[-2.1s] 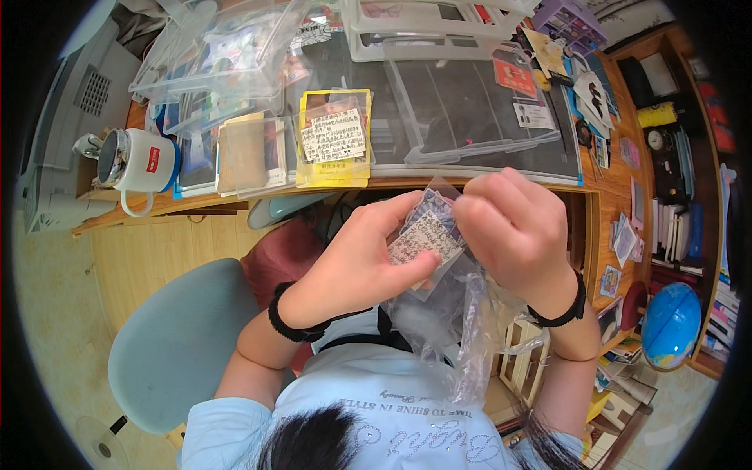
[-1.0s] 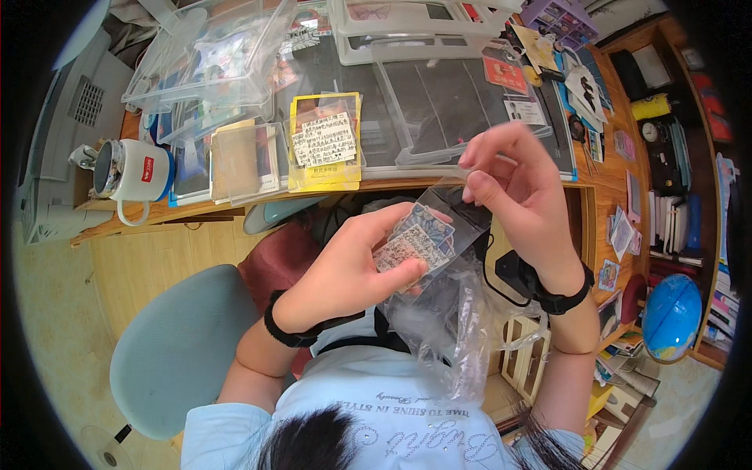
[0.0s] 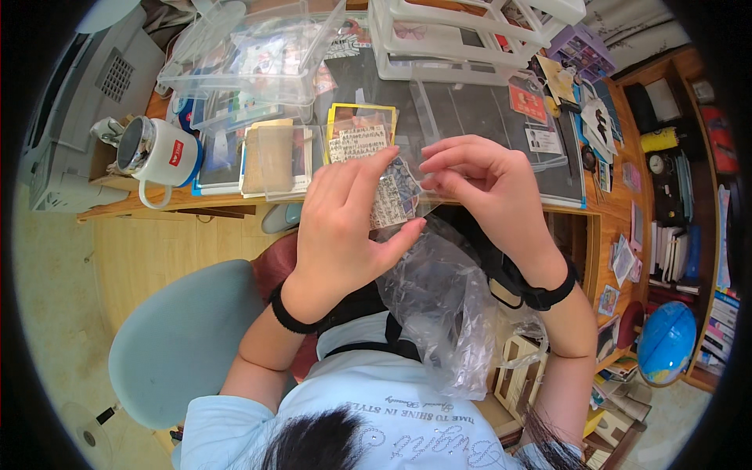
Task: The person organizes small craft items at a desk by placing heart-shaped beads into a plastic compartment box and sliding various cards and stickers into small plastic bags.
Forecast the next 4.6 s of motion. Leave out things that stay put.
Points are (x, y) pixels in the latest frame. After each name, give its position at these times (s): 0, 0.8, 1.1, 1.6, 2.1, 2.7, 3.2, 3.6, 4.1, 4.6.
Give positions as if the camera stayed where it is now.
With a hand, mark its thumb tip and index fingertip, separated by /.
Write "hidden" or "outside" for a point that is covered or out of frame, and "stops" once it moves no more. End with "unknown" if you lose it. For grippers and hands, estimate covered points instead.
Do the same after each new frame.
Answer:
small clear plastic sleeve: (399, 192) (390, 179) (389, 179) (389, 182) (371, 172) (368, 146) (368, 161) (366, 174) (369, 180) (363, 186)
small handwritten note card: (385, 202) (377, 195) (374, 194) (369, 194) (365, 194) (367, 157) (367, 177) (361, 193) (360, 198) (355, 201)
blue character sticker: (402, 186) (385, 182) (385, 183) (382, 188) hidden hidden (366, 163) (363, 183) (367, 184) (362, 190)
left hand: (407, 219)/(393, 150) (389, 207)/(374, 147) (388, 198)/(377, 139) (391, 197)/(380, 140) (361, 145)/(400, 154) (342, 136)/(392, 124) (339, 143)/(391, 142) (340, 154)/(399, 162) (346, 150)/(406, 172) (347, 153)/(407, 177)
right hand: (440, 177)/(429, 167) (427, 169)/(412, 163) (423, 168)/(406, 167) (406, 171)/(405, 158) (383, 122)/(389, 123) (366, 130)/(371, 125) (357, 124)/(371, 130) (368, 117)/(368, 131) (379, 147)/(380, 151) (385, 154)/(384, 156)

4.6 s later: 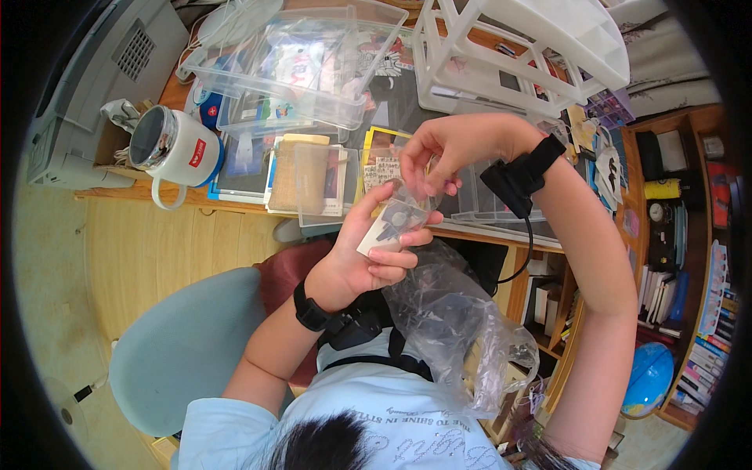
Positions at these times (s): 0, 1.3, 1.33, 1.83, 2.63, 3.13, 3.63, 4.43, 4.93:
small clear plastic sleeve: (397, 220) (397, 221) (394, 219) (404, 189) (406, 165) (417, 154) (387, 151) (379, 163) (392, 153)
small handwritten note card: (387, 233) (385, 236) (384, 233) (406, 205) (412, 161) (423, 141) (363, 160) (357, 160) (386, 143)
blue character sticker: (395, 223) (392, 227) (391, 223) (404, 189) hidden hidden (392, 153) (376, 161) hidden
left hand: (384, 182)/(440, 217) (391, 181)/(446, 216) (389, 180)/(444, 213) (381, 171)/(439, 182) (390, 177)/(398, 181) (393, 166)/(399, 172) (335, 185)/(336, 130) (408, 186)/(364, 124) (416, 181)/(392, 117)
right hand: (424, 193)/(422, 194) (414, 191)/(412, 199) (415, 183)/(414, 197) (405, 158)/(412, 168) (404, 179)/(401, 190) (413, 161)/(420, 172) (430, 131)/(428, 146) (418, 154)/(408, 172) (428, 167)/(422, 160)

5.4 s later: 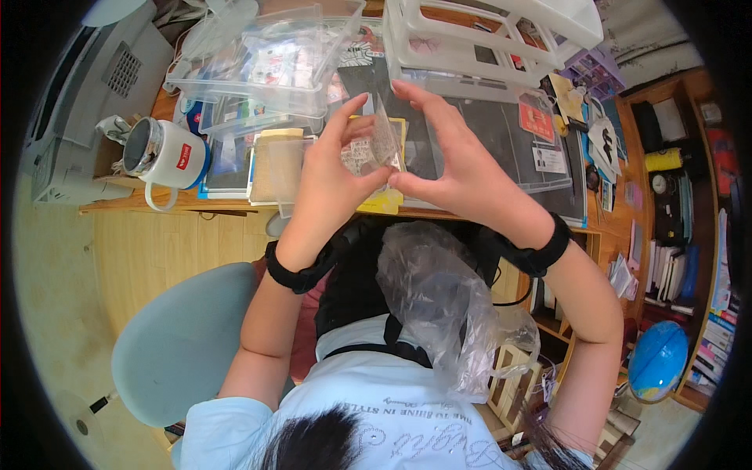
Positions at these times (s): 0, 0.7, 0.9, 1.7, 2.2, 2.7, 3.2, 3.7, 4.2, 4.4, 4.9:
small clear plastic sleeve: (381, 139) (384, 139) (388, 141) (382, 130) (389, 139) (374, 141) (348, 140) (331, 138) (334, 142) (336, 143) (350, 144)
small handwritten note card: (383, 139) (394, 136) (396, 138) (354, 123) (353, 132) (346, 134) (318, 134) (295, 137) (299, 139) (299, 140) (320, 135)
blue character sticker: hidden hidden hidden hidden (370, 139) (362, 142) (351, 144) (337, 141) (344, 146) stops
left hand: (391, 168)/(368, 100) (402, 171)/(368, 95) (401, 170)/(366, 95) (350, 123)/(383, 114) (372, 141)/(387, 111) (367, 151)/(381, 113) (330, 145)/(343, 102) (308, 144)/(317, 105) (312, 150)/(325, 105) (313, 149)/(325, 104) (329, 148)/(346, 106)
right hand: (401, 163)/(406, 89) (407, 171)/(391, 106) (408, 166)/(394, 101) (417, 187)/(403, 146) (394, 179)/(376, 138) (392, 179)/(377, 154) (409, 175)/(396, 156) (392, 156)/(385, 148) (394, 156)/(394, 153) (393, 181)/(393, 172) (397, 178)/(373, 153)

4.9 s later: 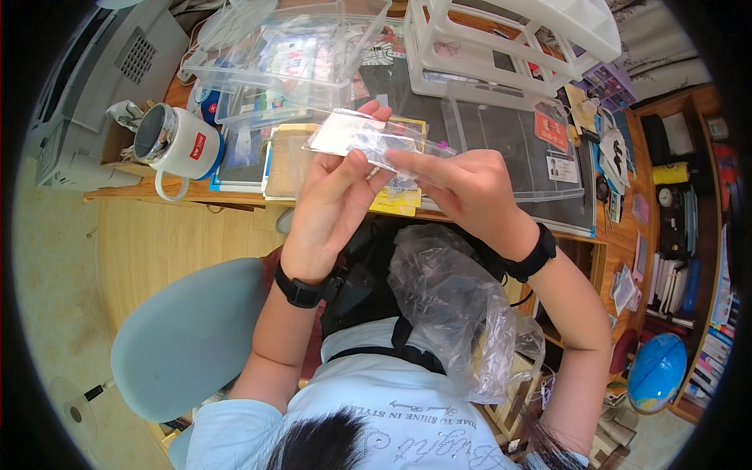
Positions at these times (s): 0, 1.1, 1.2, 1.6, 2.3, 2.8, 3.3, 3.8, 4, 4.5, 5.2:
small clear plastic sleeve: (374, 143) (377, 146) (377, 146) (332, 135) (367, 146) (403, 166) (315, 141) (262, 151) (261, 165) (382, 233) (384, 228)
small handwritten note card: (343, 133) (343, 138) (342, 139) (305, 132) (336, 139) (370, 154) (445, 163) (406, 132) (397, 121) (400, 133) (397, 152)
blue character sticker: (372, 147) (371, 143) (370, 145) (415, 157) (394, 173) stops
left hand: (355, 146)/(369, 105) (359, 155)/(369, 109) (363, 156)/(372, 110) (317, 143)/(328, 102) (338, 152)/(358, 109) (386, 170)/(397, 126) (300, 144)/(317, 108) (248, 159)/(259, 116) (242, 178)/(269, 128) (396, 266)/(395, 211) (401, 258)/(392, 202)
right hand: (417, 180)/(397, 154) (407, 182)/(388, 142) (409, 182)/(387, 146) (439, 173)/(437, 164) (439, 186)/(424, 168) (422, 214)/(399, 177) (459, 172)/(464, 158) (425, 114)/(423, 108) (410, 101)/(407, 99) (404, 110)/(403, 106) (394, 134)/(390, 130)

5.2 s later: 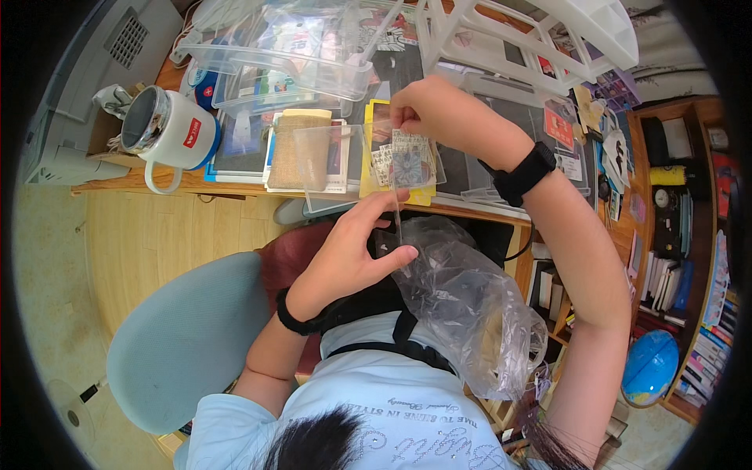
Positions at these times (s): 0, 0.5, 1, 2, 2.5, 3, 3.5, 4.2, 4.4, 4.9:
small clear plastic sleeve: (397, 223) (391, 250) (479, 162) (678, 340) hidden hidden hidden hidden hidden hidden
white card with purple pattern: hidden hidden hidden (622, 292) (622, 292) (622, 292) (622, 292) (619, 285) (630, 302) (614, 275)
bunch of pink and blue cards: hidden hidden hidden (619, 278) (619, 278) (619, 278) (619, 278) (619, 278) (619, 278) (605, 271)
large crumpled clear plastic bag: (468, 303) (468, 303) (468, 303) (486, 341) (470, 320) (463, 302) (475, 322) (468, 312) stops
left hand: (414, 255)/(405, 196) (358, 220)/(429, 212) (422, 209)/(420, 168) (475, 370)/(473, 386) (476, 356)/(474, 360) (464, 347)/(469, 344) (501, 379)/(511, 326) (537, 318)/(529, 279) (540, 295)/(528, 264) (537, 267)/(525, 252)
right hand: (406, 124)/(401, 119) (406, 164)/(394, 150) (509, 169)/(501, 160) (675, 363)/(682, 353) (503, 389)/(509, 368) (490, 369)/(503, 344) (572, 335)/(578, 331) (609, 299)/(603, 300) (623, 313)/(617, 313) (613, 285)/(607, 289)

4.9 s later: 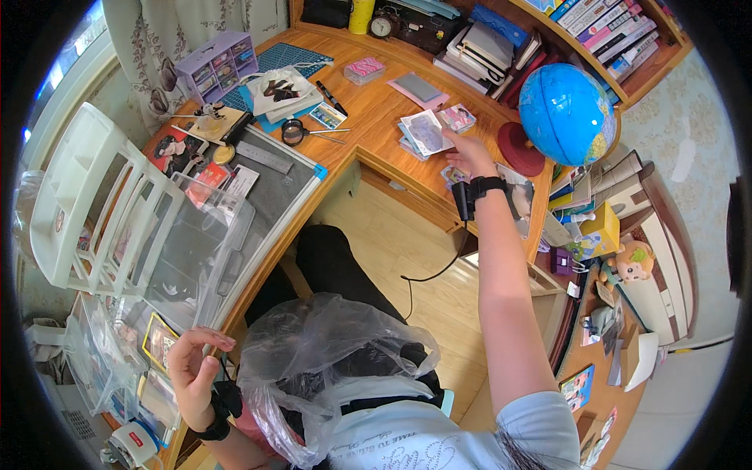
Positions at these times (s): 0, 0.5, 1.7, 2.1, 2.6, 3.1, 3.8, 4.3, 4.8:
white card with purple pattern: (427, 132) (383, 131) (161, 281) (160, 304) (162, 320) (147, 385) (158, 391) (164, 371) (164, 373)
bunch of pink and blue cards: (412, 145) (367, 157) (140, 443) (148, 421) stops
left hand: (218, 355)/(220, 344) (208, 347)/(208, 332) (153, 451)/(144, 446) (159, 421)/(152, 419) (170, 440)/(162, 439) (175, 401)/(172, 387) (165, 408)/(159, 382) (182, 371)/(154, 360) (176, 369)/(168, 365)
right hand: (442, 133)/(447, 141) (405, 129)/(408, 134) (174, 273)/(178, 267) (174, 295)/(175, 290) (177, 309)/(178, 303) (176, 367)/(175, 358) (203, 383)/(154, 364) (200, 384)/(165, 349) (184, 368)/(173, 353)

